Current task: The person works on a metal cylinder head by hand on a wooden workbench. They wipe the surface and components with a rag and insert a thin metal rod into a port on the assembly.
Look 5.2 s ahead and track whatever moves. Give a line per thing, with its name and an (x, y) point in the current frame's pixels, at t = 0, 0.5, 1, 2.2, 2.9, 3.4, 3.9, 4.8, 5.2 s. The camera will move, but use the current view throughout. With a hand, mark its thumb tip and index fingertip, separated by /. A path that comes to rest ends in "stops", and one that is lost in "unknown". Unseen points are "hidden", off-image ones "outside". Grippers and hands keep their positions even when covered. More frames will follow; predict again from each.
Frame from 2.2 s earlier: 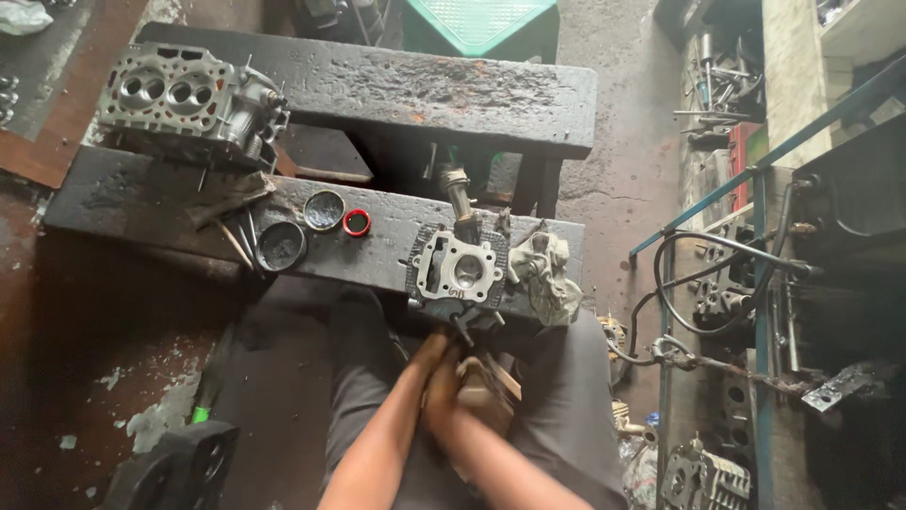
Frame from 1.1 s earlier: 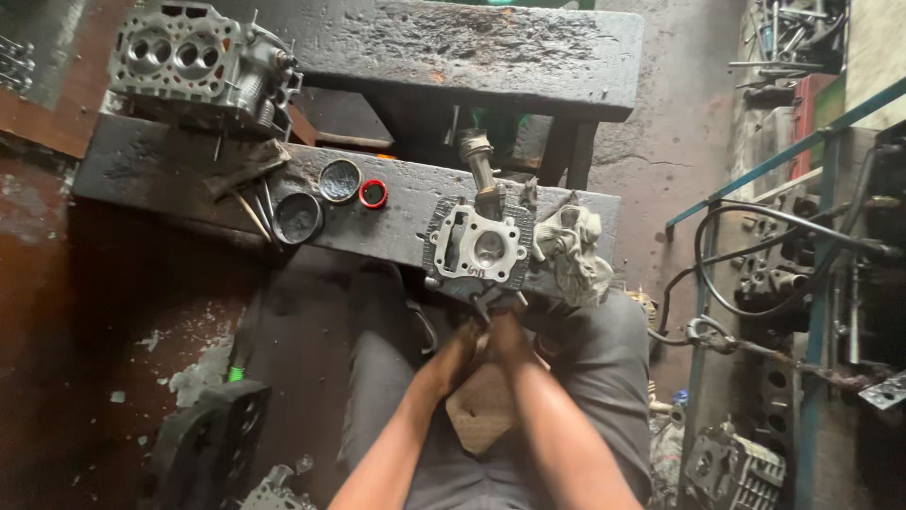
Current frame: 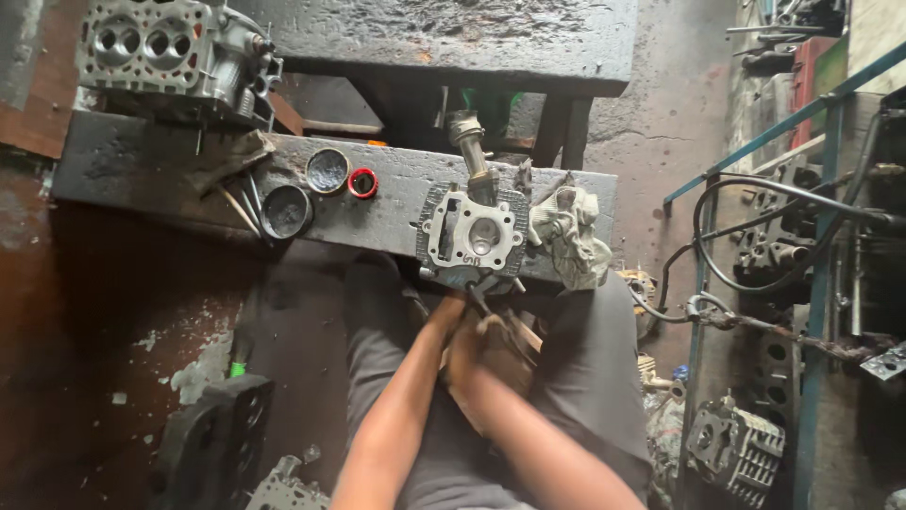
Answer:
crumpled grey-white rag: (569, 234) (569, 234) (569, 234) (569, 234) (573, 228) (565, 318) (612, 257) (636, 225) (592, 231)
thin dark rod: hidden hidden hidden (470, 341) (525, 322) (532, 318) (540, 314) (544, 337) (516, 316)
left hand: (468, 281)/(481, 288) (470, 279)/(486, 288) (470, 284)/(483, 287) (449, 335)/(448, 325) (521, 386)/(527, 370) (546, 365)/(540, 365) (526, 379)/(529, 370) (506, 395)/(502, 388) (493, 379)/(495, 382)
right hand: (442, 317)/(446, 309) (448, 315)/(453, 307) (465, 304)/(470, 295) (470, 308)/(459, 294) (580, 250)/(590, 219) (560, 295)/(558, 291) (625, 247)/(606, 248) (597, 206)/(605, 201) (593, 241)/(592, 234)

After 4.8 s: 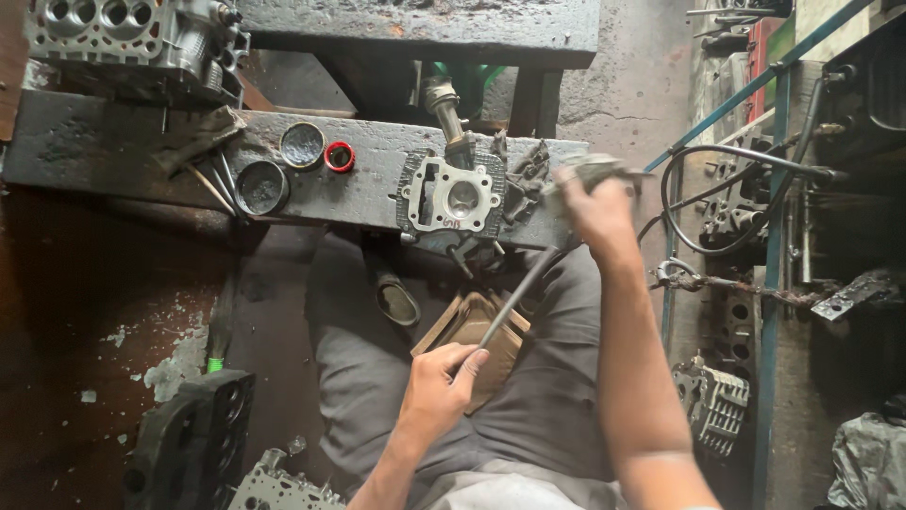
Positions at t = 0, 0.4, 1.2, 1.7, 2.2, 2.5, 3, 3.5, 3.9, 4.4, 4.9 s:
crumpled grey-white rag: (590, 180) (550, 189) (560, 196) stops
thin dark rod: (515, 297) (489, 282) (472, 322) hidden hidden hidden hidden hidden hidden hidden hidden
left hand: (483, 354)/(480, 349) (471, 342)/(474, 347) (469, 269)/(437, 227) (488, 267)/(461, 216) (482, 271)/(461, 217) (482, 270)/(461, 218) (481, 269)/(462, 219) (481, 265)/(466, 220) (483, 265)/(467, 221) stops
right hand: (556, 169)/(564, 165) (554, 202)/(554, 197) (473, 277)/(468, 268) (463, 269)/(466, 262) (464, 278)/(470, 259) (461, 274)/(465, 272) (463, 282)/(466, 271) (470, 273)/(469, 270) (468, 275)/(474, 250) (468, 281)/(473, 257) (475, 272)/(469, 269)

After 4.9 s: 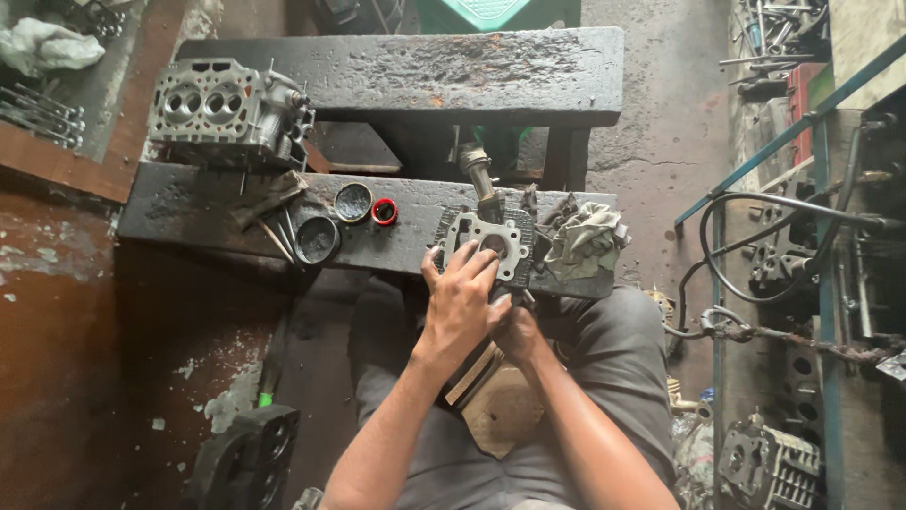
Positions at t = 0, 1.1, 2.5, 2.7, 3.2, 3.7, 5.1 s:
left hand: (507, 300)/(497, 263) (512, 295)/(496, 256) (493, 310)/(505, 316) (492, 316)/(507, 322) (494, 314)/(516, 315) (484, 318)/(503, 321) (482, 304)/(500, 307)
right hand: (501, 306)/(496, 303) (492, 310)/(494, 308) (496, 311)/(488, 302) (502, 305)/(495, 295) (518, 273)/(513, 264) (501, 297)/(495, 287) (478, 326)/(476, 314)

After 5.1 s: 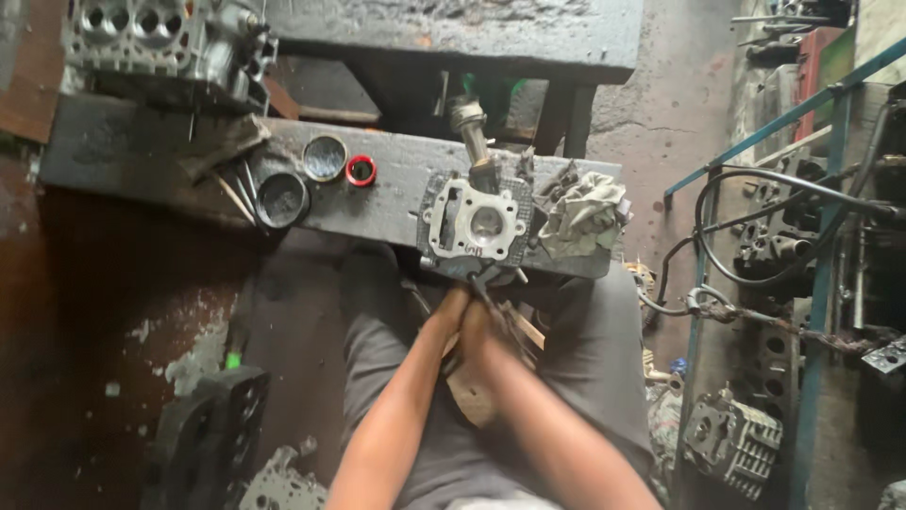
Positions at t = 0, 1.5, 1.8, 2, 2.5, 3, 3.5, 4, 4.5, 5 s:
left hand: (471, 275)/(489, 280) (459, 268)/(477, 274) (468, 338)/(480, 306) (427, 277)/(425, 272) (350, 213)/(317, 152) (348, 217)/(312, 160) (349, 217)/(313, 161) stops
right hand: (465, 298)/(463, 285) (451, 305)/(452, 290) (496, 252)/(498, 238) (500, 255)/(503, 242) (507, 297)/(503, 288) (478, 306)/(479, 296) (484, 306)/(480, 283) (486, 306)/(481, 291) stops

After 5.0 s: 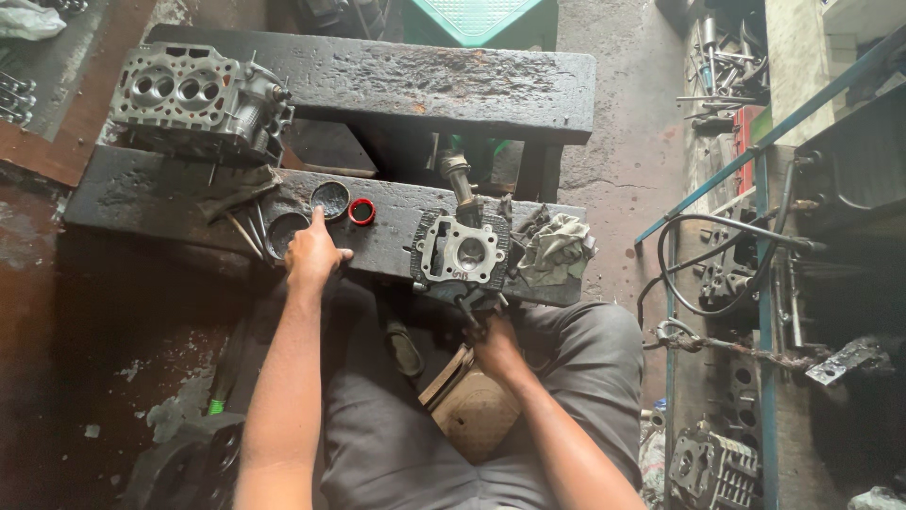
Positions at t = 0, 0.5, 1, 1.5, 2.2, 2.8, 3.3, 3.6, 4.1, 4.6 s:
left hand: (350, 255)/(317, 207) (350, 255)/(317, 207) (351, 256)/(317, 206) (349, 255)/(314, 207) (351, 256)/(316, 208) (454, 297)/(426, 259) (473, 307)/(451, 269) stops

